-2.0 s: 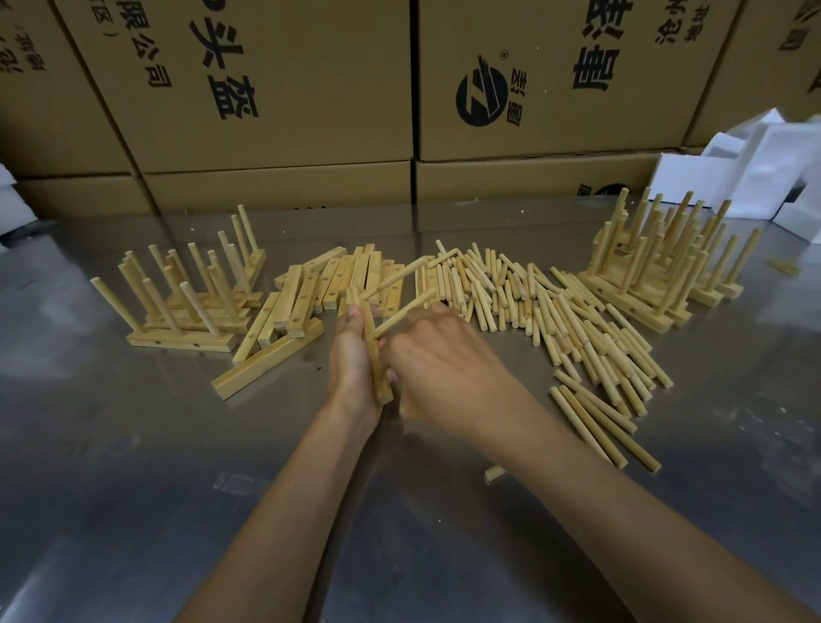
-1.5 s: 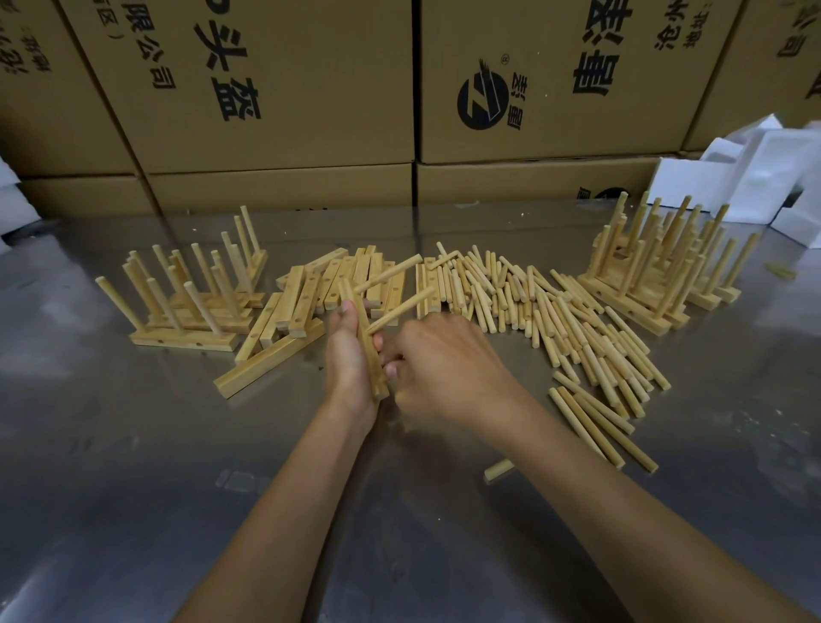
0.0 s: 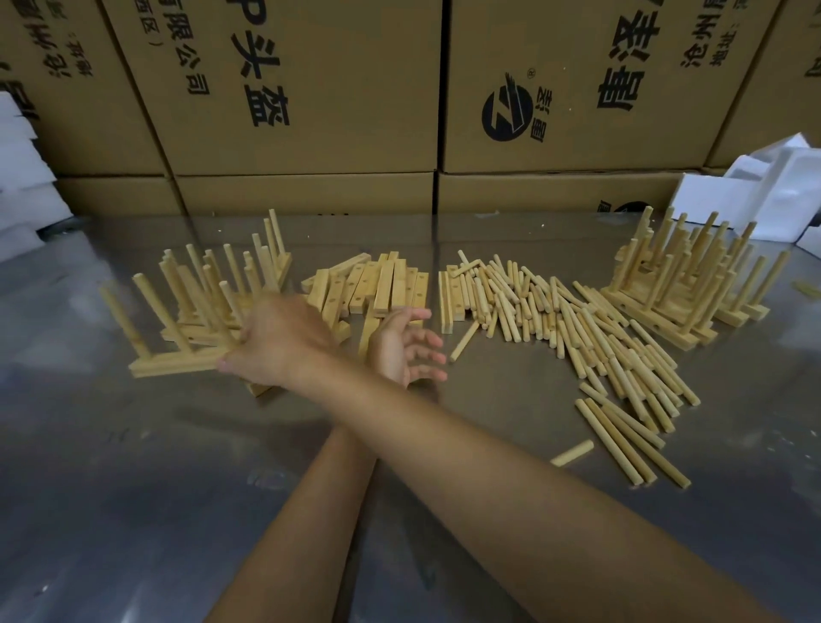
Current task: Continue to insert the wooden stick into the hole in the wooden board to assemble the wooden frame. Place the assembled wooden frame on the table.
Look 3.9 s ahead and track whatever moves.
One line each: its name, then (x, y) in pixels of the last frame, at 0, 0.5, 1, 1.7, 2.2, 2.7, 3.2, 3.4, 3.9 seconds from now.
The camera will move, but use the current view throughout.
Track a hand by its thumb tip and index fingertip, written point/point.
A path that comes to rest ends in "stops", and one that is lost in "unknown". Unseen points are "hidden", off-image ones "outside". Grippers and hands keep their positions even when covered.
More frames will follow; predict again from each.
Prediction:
wooden frame with pegs: (183, 361) (195, 347) (202, 348) stops
wooden board with holes: (418, 292) (418, 292) (418, 292) (446, 326) (409, 349) (412, 353) (410, 360) (409, 362) (426, 371)
round wooden stick: hidden hidden hidden hidden hidden (542, 334) (465, 322) (469, 321) (490, 334)
right hand: (226, 358)/(249, 357) (229, 349)/(244, 339) (434, 283)/(421, 285) (447, 332)/(456, 335) (485, 322)/(482, 326) (505, 333)/(517, 331) (485, 331)/(470, 328) (485, 327)/(467, 318) (479, 330)/(469, 336)

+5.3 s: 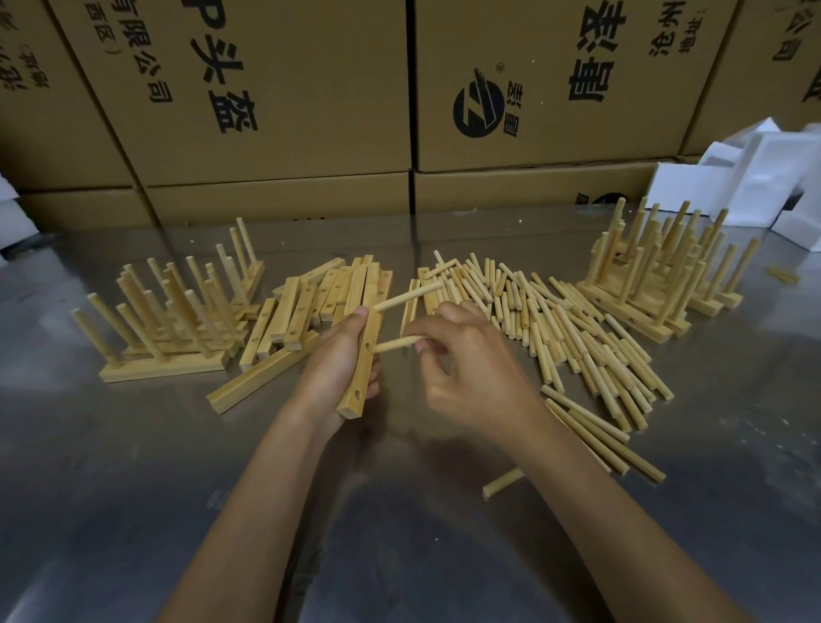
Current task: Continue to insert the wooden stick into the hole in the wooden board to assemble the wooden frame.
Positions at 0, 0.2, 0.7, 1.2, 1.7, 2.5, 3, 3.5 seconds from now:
wooden board with holes: (361, 362) (362, 365) (373, 365) (338, 356) (324, 349) (333, 348) (339, 348) (341, 340)
round wooden stick: (409, 295) (412, 300) (421, 305) (363, 285) (345, 278) (364, 285) (367, 281) (366, 271)
round wooden stick: (403, 343) (403, 344) (412, 350) (372, 314) (352, 304) (373, 319) (380, 317) (381, 308)
round wooden stick: hidden hidden hidden hidden (485, 338) (374, 365) (387, 367) (394, 353)
left hand: (365, 309)/(381, 327) (368, 310)/(384, 324) (372, 312)/(386, 317) (326, 308)/(355, 319) (315, 308)/(342, 315) (325, 309)/(346, 316) (325, 307)/(349, 311) (321, 304)/(338, 299)
right hand: (421, 341)/(403, 331) (408, 343)/(403, 337) (413, 344)/(407, 349) (464, 304)/(450, 301) (488, 341)/(490, 340) (391, 362)/(370, 360) (399, 364)/(390, 370) (386, 359)/(390, 314)

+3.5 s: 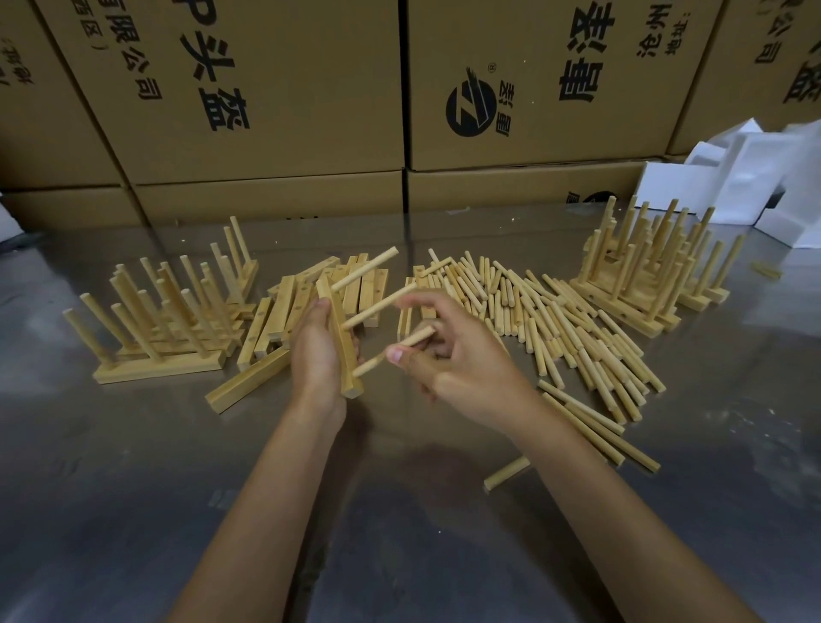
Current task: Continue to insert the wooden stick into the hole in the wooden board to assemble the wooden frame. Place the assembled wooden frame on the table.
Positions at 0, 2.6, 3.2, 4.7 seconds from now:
wooden board with holes: (340, 338) (159, 383) stops
wooden board with holes: (259, 374) (381, 332) (390, 352) (412, 373)
round wooden stick: (364, 268) (85, 352) stops
round wooden stick: (380, 306) (137, 347) stops
round wooden stick: (395, 349) (188, 342) stops
left hand: (320, 302)/(336, 297) (364, 304)/(400, 306) (395, 314)/(423, 323) (428, 330)/(443, 301)
right hand: (387, 355)/(390, 311) (415, 375)/(405, 339) (504, 343)/(505, 343) (477, 337)/(469, 337)

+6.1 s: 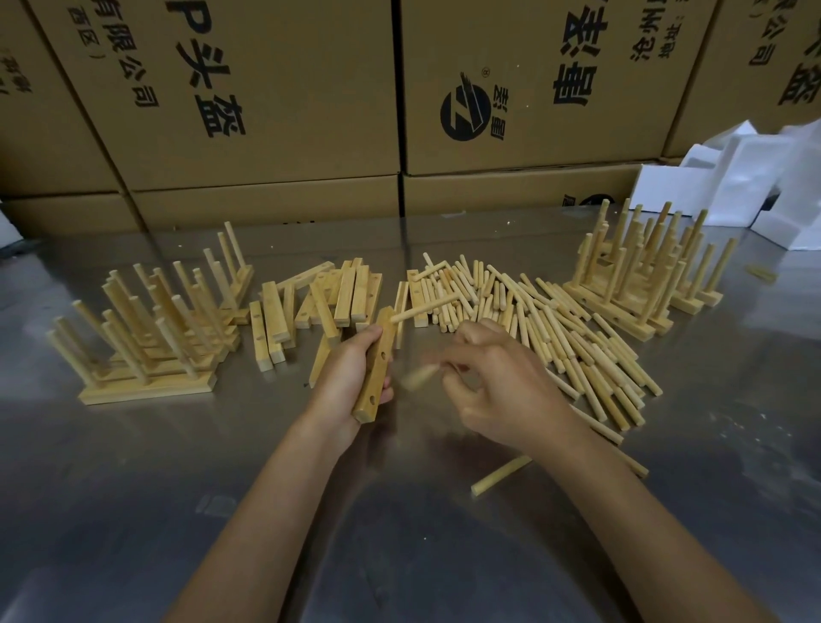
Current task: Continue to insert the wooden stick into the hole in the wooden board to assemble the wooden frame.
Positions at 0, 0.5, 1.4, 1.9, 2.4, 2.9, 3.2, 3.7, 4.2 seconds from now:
wooden board with holes: (375, 365) (378, 362) (391, 368) (392, 370) (391, 368) (364, 364) (357, 361) (361, 358) (369, 358)
round wooden stick: (423, 308) (428, 302) (448, 318) (449, 320) (450, 315) (402, 303) (390, 296) (401, 304) (410, 301)
round wooden stick: (428, 374) (433, 347) (432, 361) (436, 362) (435, 362) (404, 335) (392, 328) (406, 336) (416, 340)
round wooden stick: hidden hidden hidden hidden hidden hidden (534, 364) (401, 388) (408, 392)
left hand: (380, 327)/(398, 341) (379, 321)/(395, 333) (397, 330)/(408, 326) (400, 332)/(408, 327) (399, 328)/(405, 322) (362, 330)/(378, 330) (355, 329)/(375, 336) (361, 322)/(378, 331) (363, 319)/(375, 317)
right hand: (443, 364)/(419, 356) (449, 344)/(429, 336) (440, 361)/(418, 355) (439, 356)/(421, 356) (436, 358)/(420, 356) (491, 319)/(478, 317) (539, 364)/(534, 364) (403, 390)/(392, 387) (414, 389)/(396, 394)

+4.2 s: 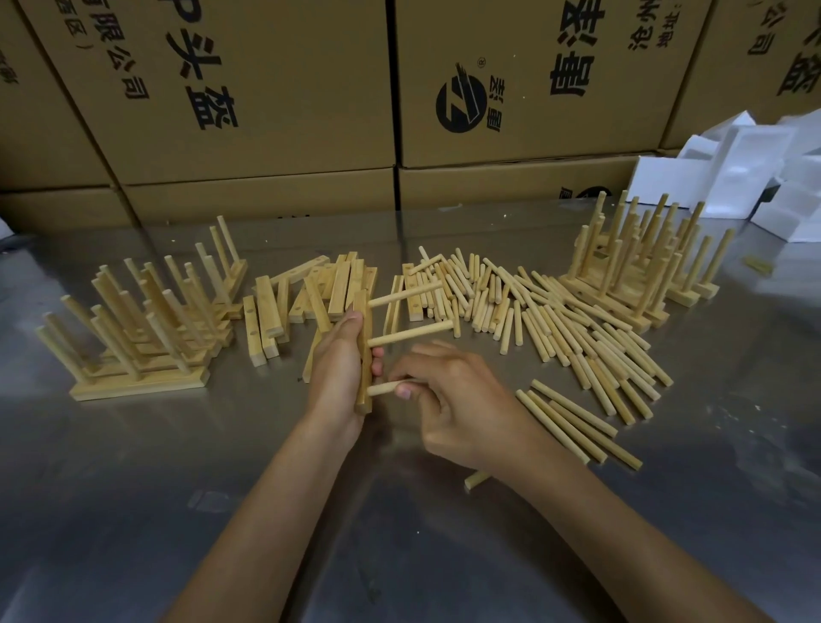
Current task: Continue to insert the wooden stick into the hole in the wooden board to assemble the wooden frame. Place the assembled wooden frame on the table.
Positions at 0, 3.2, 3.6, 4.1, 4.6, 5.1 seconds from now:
wooden board with holes: (363, 352) (141, 388) stops
wooden board with holes: (317, 304) (330, 279) (361, 322) (374, 337) (378, 338) (363, 334)
round wooden stick: (404, 294) (61, 357) stops
round wooden stick: (410, 334) (115, 352) stops
round wooden stick: (400, 385) (163, 350) stops
round wooden stick: hidden hidden hidden hidden (530, 347) (408, 329)
left hand: (356, 313)/(369, 311) (348, 323)/(371, 330) (359, 314)/(372, 312) (378, 317)/(381, 315) (384, 321)/(388, 316) (360, 305)/(374, 291)
right hand: (407, 383)/(389, 388) (359, 306)/(376, 324) (378, 379)/(385, 349) (529, 336)/(540, 340) (534, 332)/(535, 337) (440, 343)/(441, 339)

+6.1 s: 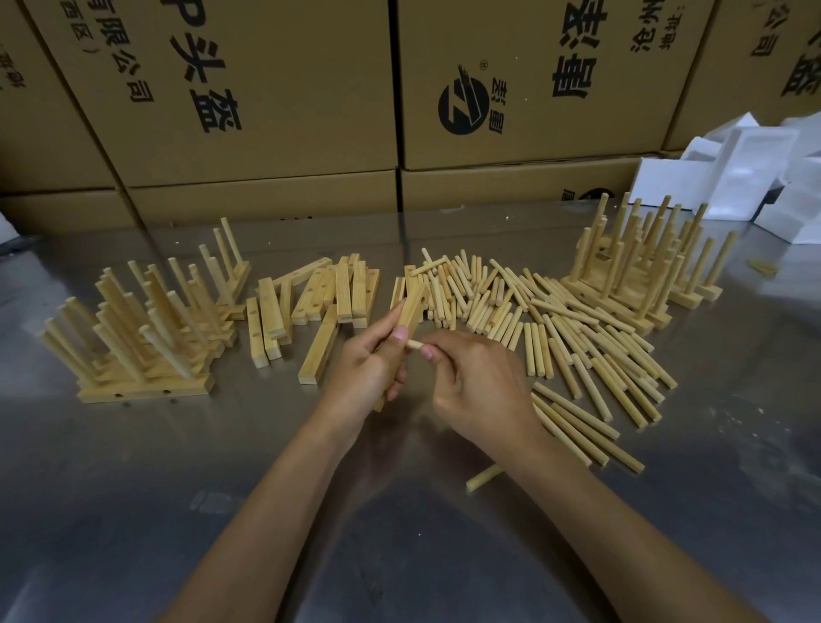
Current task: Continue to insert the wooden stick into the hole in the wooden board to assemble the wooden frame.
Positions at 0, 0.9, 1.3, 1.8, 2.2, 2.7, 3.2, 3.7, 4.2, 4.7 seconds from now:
wooden board with holes: (399, 340) (397, 339) (402, 338) (393, 351) (369, 373) (370, 377) (374, 378) (374, 386) (381, 383) (362, 363)
round wooden stick: (427, 349) (424, 343) (427, 345) (432, 356) (416, 350) (419, 358) (424, 366) (427, 390) (434, 386) (400, 336)
round wooden stick: hidden hidden hidden hidden hidden (524, 332) (443, 336) (439, 343) (446, 342) (415, 302)
left hand: (404, 326)/(407, 294) (401, 325)/(414, 291) (401, 326)/(413, 290) (400, 321)/(415, 301) (368, 319)/(383, 316) (374, 322)/(394, 320) (395, 321)/(412, 338) (402, 327)/(420, 333) (406, 332)/(420, 325) (380, 324)/(397, 342)
right hand: (431, 349)/(421, 352) (431, 343)/(417, 345) (431, 347)/(419, 354) (420, 348)/(411, 356) (505, 299)/(500, 333) (526, 334)/(537, 352) (444, 341)/(428, 325) (438, 348)/(430, 351) (435, 342)/(425, 334) (560, 322)/(562, 343)

